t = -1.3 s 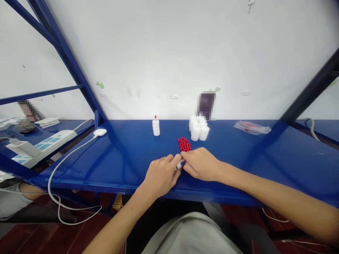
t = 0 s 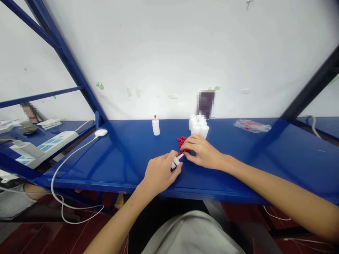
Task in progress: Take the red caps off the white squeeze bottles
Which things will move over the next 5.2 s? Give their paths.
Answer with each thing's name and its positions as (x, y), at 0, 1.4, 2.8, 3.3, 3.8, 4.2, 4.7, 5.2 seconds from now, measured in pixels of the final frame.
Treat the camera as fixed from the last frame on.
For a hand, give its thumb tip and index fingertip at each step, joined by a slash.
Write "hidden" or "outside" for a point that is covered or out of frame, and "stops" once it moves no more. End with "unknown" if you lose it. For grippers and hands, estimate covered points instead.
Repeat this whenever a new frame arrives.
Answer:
left hand: (180, 163)/(177, 159) (174, 158)/(173, 161) (176, 160)/(175, 161) (177, 162)/(175, 162) (178, 165)/(177, 166) (176, 163)/(175, 164) (177, 161)/(175, 165) (179, 163)/(176, 165)
right hand: (185, 153)/(182, 153) (181, 158)/(178, 158) (190, 154)/(189, 153) (182, 161)/(181, 159) (182, 163)/(186, 167) (181, 162)/(183, 164) (188, 153)/(192, 159) (190, 147)/(183, 143)

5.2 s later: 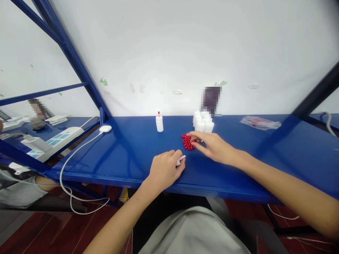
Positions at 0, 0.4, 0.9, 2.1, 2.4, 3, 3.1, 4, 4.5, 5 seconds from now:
left hand: (182, 159)/(179, 161) (182, 159)/(179, 161) (182, 159)/(180, 160) (178, 161)/(180, 156) (181, 163)/(184, 153) (185, 161)/(181, 163) stops
right hand: (194, 144)/(187, 140) (188, 151)/(186, 151) (185, 158)/(186, 159) (188, 152)/(188, 151) (184, 163)/(183, 163) (191, 154)/(197, 163) (194, 146)/(194, 153) (188, 151)/(189, 152) (190, 150)/(189, 151) (191, 149)/(188, 149)

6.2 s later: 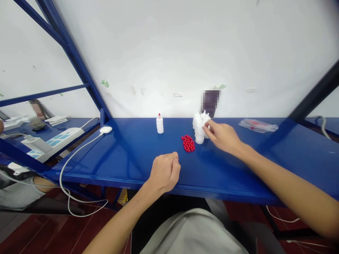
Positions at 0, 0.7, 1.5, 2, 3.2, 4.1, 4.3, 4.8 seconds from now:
white squeeze bottle nozzle stack: hidden hidden (181, 163) (182, 165) (184, 170) (181, 162) stops
white nozzle top: hidden hidden hidden hidden hidden (184, 160) (192, 144) (202, 122)
left hand: (176, 159)/(174, 168) (185, 166)/(181, 161) (183, 164)/(184, 154) (184, 165)/(184, 162) (190, 171)/(187, 169) (190, 164)/(186, 153) (190, 163)/(186, 147) (184, 162)/(188, 152)
right hand: (205, 128)/(205, 129) (184, 164)/(183, 161) (185, 162)/(185, 165) (185, 162)/(186, 166) (194, 153)/(191, 153) (186, 155)/(190, 159) (195, 136)/(198, 143) (201, 126)/(208, 131)

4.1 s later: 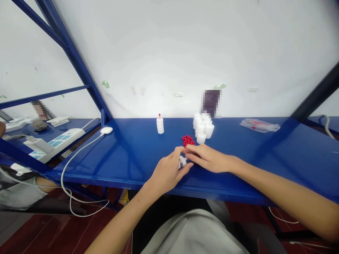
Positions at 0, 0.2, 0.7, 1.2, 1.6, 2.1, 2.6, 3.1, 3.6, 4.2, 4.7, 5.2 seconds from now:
white squeeze bottle nozzle stack: (182, 162) (180, 164) (181, 163) (182, 162) (181, 158) (183, 164) (185, 166) (183, 165) (184, 166) (183, 169) stops
white nozzle top: (184, 161) (193, 145) (202, 122) (200, 126) hidden hidden hidden hidden hidden hidden hidden hidden
left hand: (191, 164)/(186, 154) (191, 164)/(187, 148) (185, 162)/(189, 152) (185, 163)/(189, 153) (183, 163)/(187, 149) (186, 166)/(187, 161) (186, 168)/(187, 166) (187, 168)/(185, 166) (191, 174)/(187, 168) (193, 172)/(184, 171) stops
right hand: (187, 156)/(190, 159) (195, 137)/(198, 143) (202, 126)/(209, 131) (199, 128)/(207, 133) (198, 137)/(199, 139) (189, 163)/(183, 164) (188, 164)/(189, 167) (189, 162)/(189, 167) (189, 165)/(191, 167) (189, 152)/(193, 159) (190, 148)/(182, 146) (189, 153)/(186, 155)

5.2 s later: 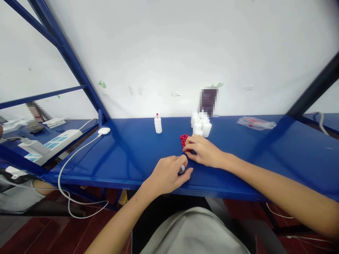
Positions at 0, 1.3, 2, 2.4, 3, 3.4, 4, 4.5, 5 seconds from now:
white squeeze bottle nozzle stack: (182, 169) (177, 165) (203, 117) (201, 126) hidden hidden hidden hidden hidden
white squeeze bottle nozzle stack: (158, 125) (158, 125) (158, 125) (161, 124) (176, 158) (176, 158) (177, 157) (179, 159) hidden
small red cap: (157, 114) (157, 114) (157, 114) (161, 117) (182, 152) (183, 151) (184, 150) hidden hidden
left hand: (190, 169)/(185, 170) (172, 149)/(172, 147) (158, 115)/(151, 110) (164, 124)/(164, 121) (179, 158)/(177, 157) stops
right hand: (187, 153)/(184, 154) (180, 170)/(176, 162) (206, 122)/(200, 120) (199, 129)/(196, 127) (188, 150)/(185, 149) (186, 152)/(185, 150) (187, 154)/(183, 153) (184, 156)/(186, 158) (184, 155)/(188, 161)

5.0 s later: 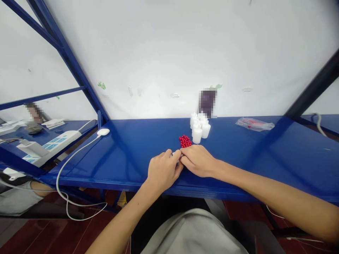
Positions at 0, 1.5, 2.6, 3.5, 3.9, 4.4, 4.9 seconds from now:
white nozzle top: hidden (179, 153) (179, 155) (204, 140) (205, 141) (205, 141) hidden
left hand: (180, 161)/(178, 157) (179, 157)/(176, 157) (180, 158)/(177, 157) (183, 161)/(183, 159) (182, 162)/(180, 163) stops
right hand: (183, 156)/(187, 162) (185, 148)/(184, 147) (185, 154)/(182, 153) (203, 140)/(211, 145) (185, 160)/(189, 163) (184, 160)/(188, 163) (189, 145)/(185, 145)

